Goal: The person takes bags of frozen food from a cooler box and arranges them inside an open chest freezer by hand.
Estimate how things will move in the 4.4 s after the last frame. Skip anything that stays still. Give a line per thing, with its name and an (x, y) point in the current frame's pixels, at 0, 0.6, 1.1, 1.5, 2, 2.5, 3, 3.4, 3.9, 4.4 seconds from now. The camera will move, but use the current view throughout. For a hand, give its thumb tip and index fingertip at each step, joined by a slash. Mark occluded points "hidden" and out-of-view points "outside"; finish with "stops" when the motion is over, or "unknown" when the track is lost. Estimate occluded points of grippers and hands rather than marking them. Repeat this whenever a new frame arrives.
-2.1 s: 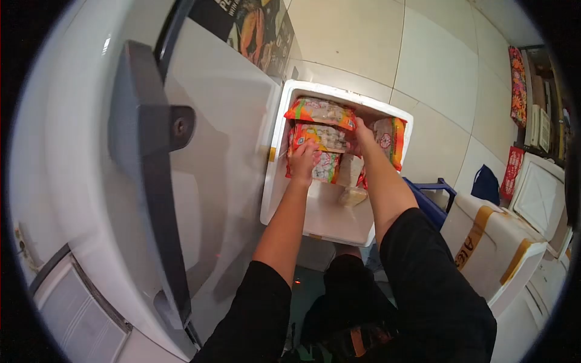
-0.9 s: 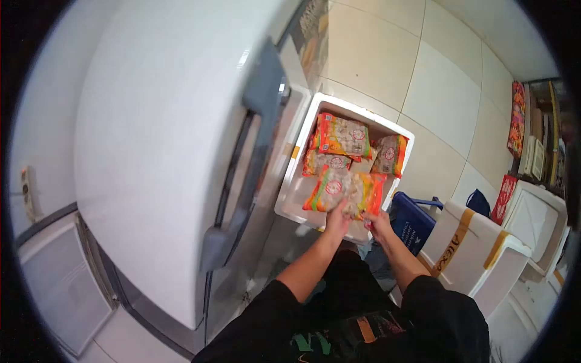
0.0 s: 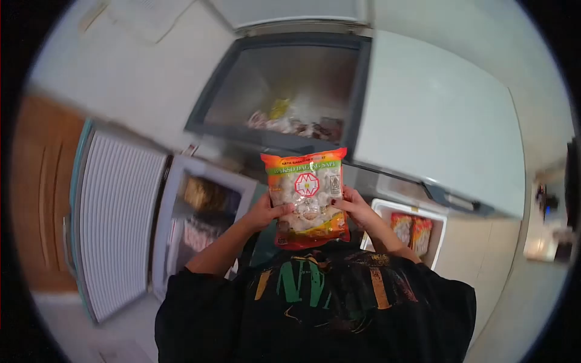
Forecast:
pair of orange-edged meatball bags: (307, 196) (227, 236) (197, 228) (205, 233) (203, 215) (213, 224) (203, 210) (199, 203) (204, 211) (201, 214)
left hand: (293, 209)/(295, 195) (255, 198)/(256, 198) (230, 201)/(232, 200) (220, 193)/(220, 194) (237, 217)/(232, 210) (248, 229)/(239, 226) (253, 223)/(257, 216) (243, 222)/(244, 219) (232, 221)/(230, 227) (229, 206)/(216, 204)
right hand: (333, 205)/(327, 192) (289, 208)/(287, 196) (267, 207)/(265, 196) (257, 197)/(258, 191) (250, 178)/(251, 177) (256, 202)/(252, 192) (260, 199)/(262, 190) (246, 206)/(247, 200) (264, 213)/(260, 213) (268, 221)/(267, 223)

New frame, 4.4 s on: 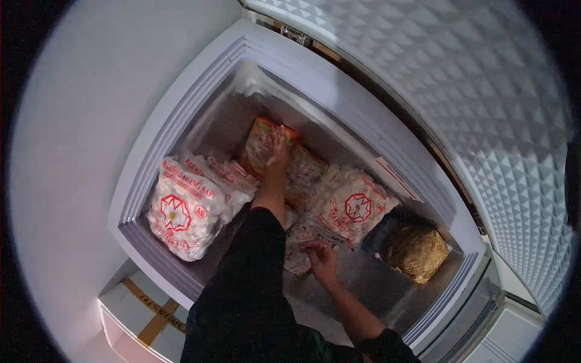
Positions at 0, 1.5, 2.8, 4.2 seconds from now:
pair of orange-edged meatball bags: (267, 147) (276, 154) (276, 154) hidden
left hand: (290, 148)/(283, 129) (303, 185)/(297, 173) (316, 227)/(302, 216) outside
right hand: (310, 247)/(306, 246) (333, 271)/(329, 269) (358, 267)/(365, 276) outside

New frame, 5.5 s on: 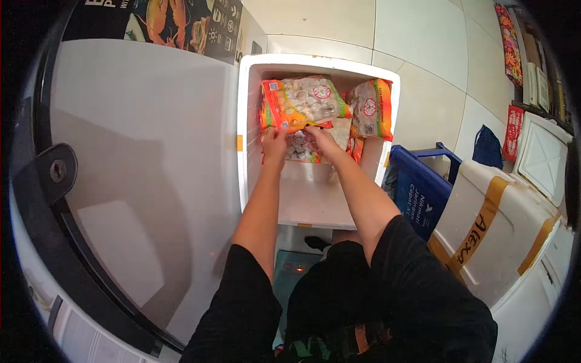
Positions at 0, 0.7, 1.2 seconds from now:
orange-edged meatball bag: (304, 101) (320, 201) outside
left hand: (284, 127)/(284, 132) (322, 231)/(321, 237) (256, 334)/(264, 317)
right hand: (307, 128)/(305, 134) (338, 194)/(330, 188) (323, 353)/(299, 326)

